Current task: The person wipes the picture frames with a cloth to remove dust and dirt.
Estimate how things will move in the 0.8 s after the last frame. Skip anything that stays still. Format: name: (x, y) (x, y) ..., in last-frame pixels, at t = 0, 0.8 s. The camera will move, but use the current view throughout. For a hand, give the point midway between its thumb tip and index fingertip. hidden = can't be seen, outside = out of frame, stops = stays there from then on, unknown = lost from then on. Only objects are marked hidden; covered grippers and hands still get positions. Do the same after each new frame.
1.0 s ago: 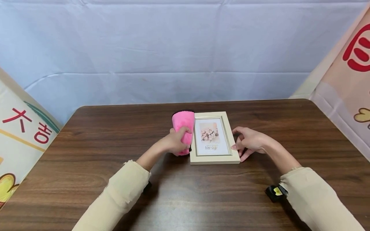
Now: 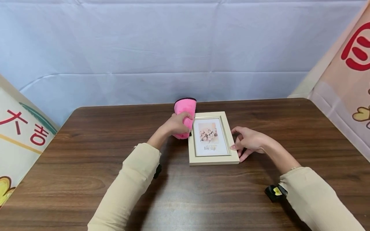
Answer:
pink cloth with black trim: (184, 117) (199, 111)
left hand: (193, 126) (209, 121)

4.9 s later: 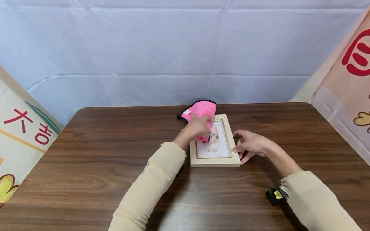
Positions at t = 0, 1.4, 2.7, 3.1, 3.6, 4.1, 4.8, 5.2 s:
pink cloth with black trim: (201, 118) (188, 139) (197, 140) (199, 140) (193, 139) (187, 130) (186, 121) (188, 124)
left hand: (212, 130) (199, 152) (207, 161) (208, 161) (202, 156) (196, 140) (197, 130) (198, 133)

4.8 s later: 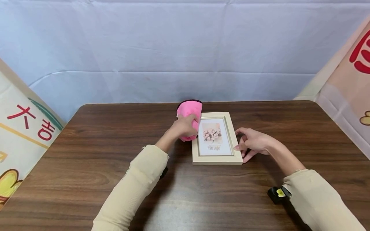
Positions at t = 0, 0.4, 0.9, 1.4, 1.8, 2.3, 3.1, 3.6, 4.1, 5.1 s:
pink cloth with black trim: (189, 119) (191, 122) (208, 114) (204, 131) (201, 122) (201, 117) (202, 129) (202, 126) (201, 121) (181, 116)
left hand: (199, 128) (201, 131) (219, 127) (214, 144) (212, 134) (212, 129) (212, 141) (211, 137) (212, 132) (190, 127)

